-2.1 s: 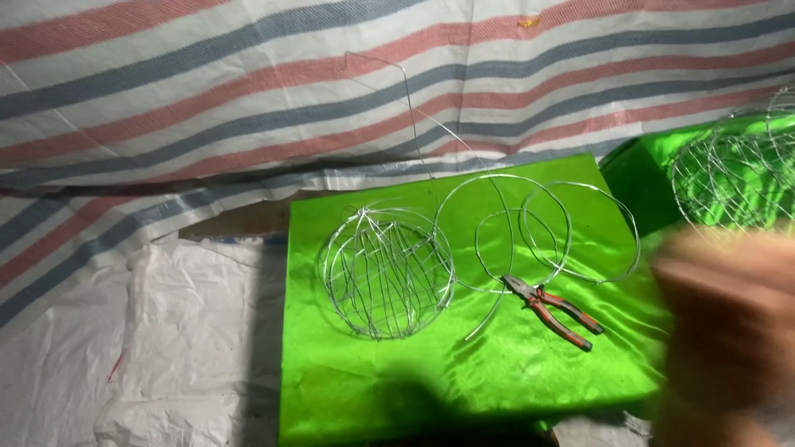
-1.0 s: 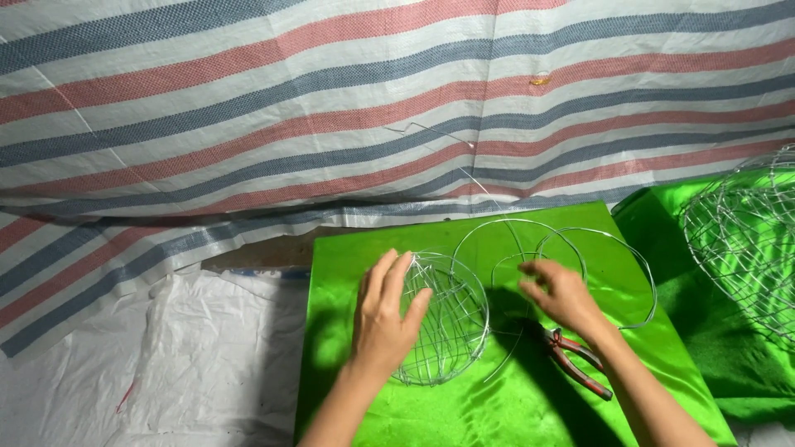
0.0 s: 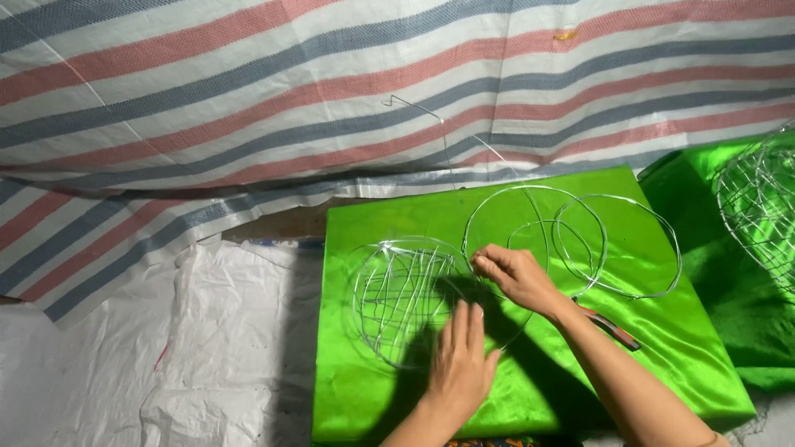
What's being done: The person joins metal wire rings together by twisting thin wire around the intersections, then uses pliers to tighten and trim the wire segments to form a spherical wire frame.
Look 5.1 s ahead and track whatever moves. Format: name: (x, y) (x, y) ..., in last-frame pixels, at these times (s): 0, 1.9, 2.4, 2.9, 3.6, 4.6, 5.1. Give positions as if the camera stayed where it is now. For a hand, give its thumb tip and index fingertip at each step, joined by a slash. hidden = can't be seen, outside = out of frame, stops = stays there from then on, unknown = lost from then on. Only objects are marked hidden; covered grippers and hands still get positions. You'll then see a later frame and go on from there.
spherical wire frame: (410, 303) (403, 304) (403, 308) stops
left hand: (499, 352)/(476, 305) (471, 342)/(465, 308) (473, 346)/(466, 309) (472, 346)/(464, 310) (470, 353)/(462, 316) (470, 360)/(462, 324) (470, 355)/(461, 317)

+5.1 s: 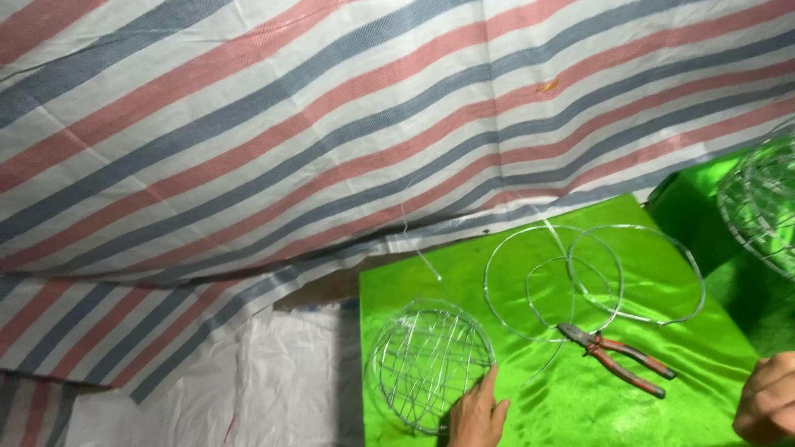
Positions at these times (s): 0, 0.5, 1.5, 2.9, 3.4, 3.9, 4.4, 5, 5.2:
spherical wire frame: (432, 366) (436, 364) (451, 379) (452, 373) (462, 365) stops
large silver wire ring: (636, 274) (636, 274) (636, 274) (636, 274) (636, 274) (636, 274) (636, 274) (712, 276) (718, 227)
left hand: (506, 403)/(491, 363) (492, 387)/(490, 372) (489, 413)/(485, 419) (505, 391)/(502, 395) (497, 396)/(487, 378) (499, 397)/(499, 384) (501, 400)/(503, 390) (503, 409)/(506, 398) (504, 404)/(500, 388)
right hand: (784, 372)/outside (537, 360)/(556, 373) (509, 371)/(515, 370) (508, 388)/(514, 389) (512, 391)/(522, 393) (631, 282)/(625, 278) (625, 287)/(644, 297) (678, 259)/(672, 246) outside/(785, 174)

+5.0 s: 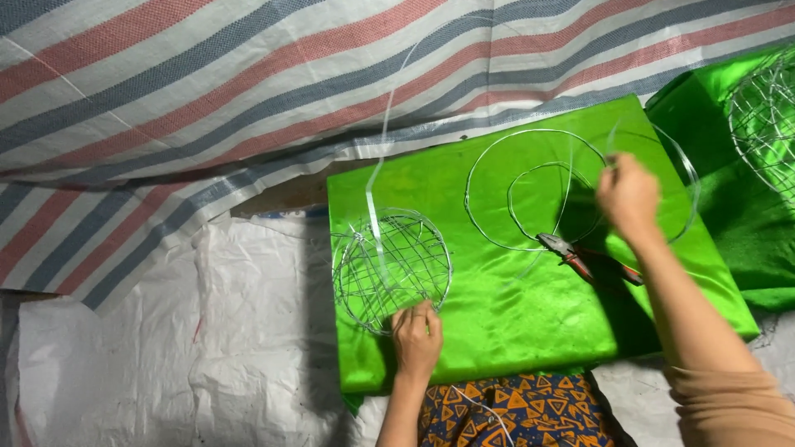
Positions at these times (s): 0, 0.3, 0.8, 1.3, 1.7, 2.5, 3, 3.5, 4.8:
spherical wire frame: (393, 271) (390, 267) (389, 279) (375, 301) (375, 301) (375, 301) (375, 301) (375, 301) (392, 307)
large silver wire ring: (636, 186) (648, 121) (449, 205) (422, 241) (394, 296) (365, 285) (358, 306) (350, 316) (375, 307)
left hand: (430, 309)/(434, 299) (431, 305)/(429, 291) (441, 314)/(442, 314) (324, 324)/(302, 297) (336, 287)/(345, 269) (323, 292)/(337, 297) (281, 294)/(279, 261) (310, 293)/(338, 293) (352, 315)/(343, 322)
right hand: (612, 171)/(611, 158) (747, 95)/(736, 72) (517, 165)/(499, 150) (462, 192)/(444, 197) (410, 239)/(397, 249) (436, 229)/(425, 236) (407, 243)/(427, 263) (415, 253)/(435, 276) (414, 237)/(421, 254)

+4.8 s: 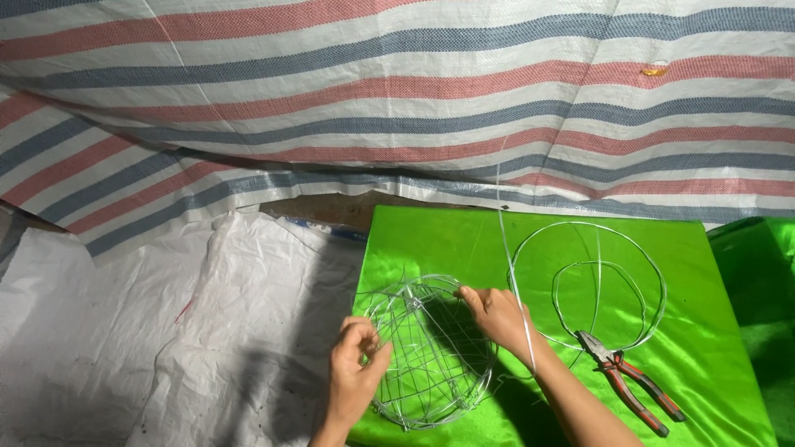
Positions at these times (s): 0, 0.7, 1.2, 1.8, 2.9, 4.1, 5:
spherical wire frame: (429, 353) (432, 352) (428, 345) (439, 340) (449, 341) (448, 348) (455, 331)
large silver wire ring: (431, 349) (433, 346) (429, 342) (438, 337) (446, 336) (448, 340) (455, 324)
left hand: (387, 348)/(378, 351) (350, 328)/(349, 315) (353, 347)/(346, 326) (372, 362)/(367, 336) (391, 370)/(395, 346) (395, 358)/(381, 329) (398, 358)/(398, 337)
right hand: (463, 289)/(461, 308) (466, 292)/(464, 319) (471, 284)/(467, 311) (477, 284)/(471, 302) (484, 283)/(479, 296) (494, 295)/(487, 281) (509, 285)/(500, 280)

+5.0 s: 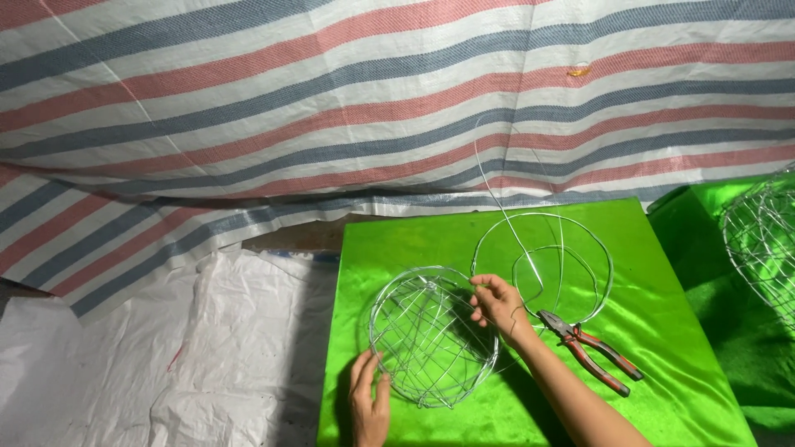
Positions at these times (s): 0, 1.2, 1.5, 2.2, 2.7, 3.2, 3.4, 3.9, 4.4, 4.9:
spherical wire frame: (434, 338) (418, 289) (421, 290) (427, 289) (428, 294) (424, 296) (423, 296) (416, 315) (413, 314) (412, 321)
large silver wire ring: (434, 332) (419, 294) (422, 298) (426, 299) (426, 304) (423, 300) (421, 297) (416, 315) stops
left hand: (383, 373)/(381, 353) (393, 357)/(386, 333) (403, 358)/(404, 345) (372, 321)/(373, 319) (379, 328)/(382, 317) (380, 333)/(376, 316) (371, 333)/(371, 324) (359, 322)/(369, 339) (365, 337)/(362, 333) (360, 336)/(354, 328)
right hand: (479, 287)/(470, 283) (451, 347)/(431, 328) (446, 331)/(429, 315) (422, 337)/(421, 341) (417, 343)/(419, 350) (429, 317)/(427, 323) (441, 312)/(436, 318) (429, 338)/(427, 335) (437, 343)/(437, 334) (475, 300)/(471, 300)

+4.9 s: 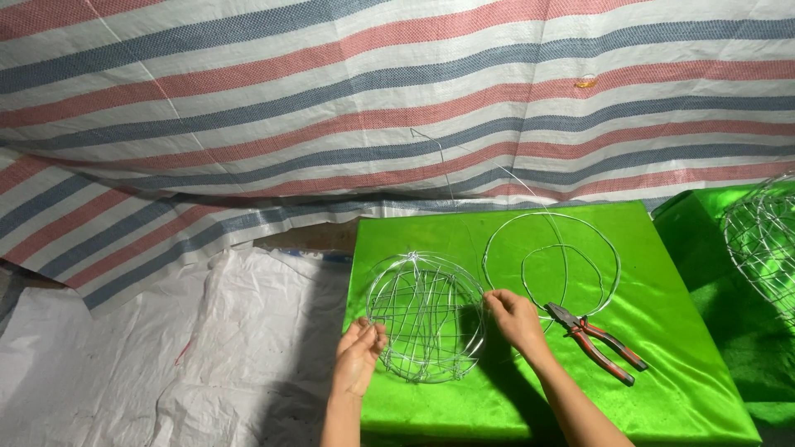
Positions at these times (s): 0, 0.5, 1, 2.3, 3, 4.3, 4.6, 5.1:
spherical wire frame: (425, 318) (420, 321) (418, 319) (410, 320) (403, 319) (406, 326) stops
large silver wire ring: (425, 314) (420, 317) (418, 314) (410, 315) (403, 312) (405, 318) stops
left hand: (374, 331)/(368, 322) (367, 329)/(363, 319) (363, 331)/(358, 319) (356, 331)/(358, 314) (347, 334)/(355, 316) (349, 321)/(355, 321) stops
right hand: (488, 300)/(483, 300) (464, 317)/(477, 320) (468, 313)/(478, 332) (469, 312)/(469, 325) (465, 313)/(460, 320) (462, 310)/(464, 312) (459, 313)/(454, 306) (454, 309)/(457, 299)

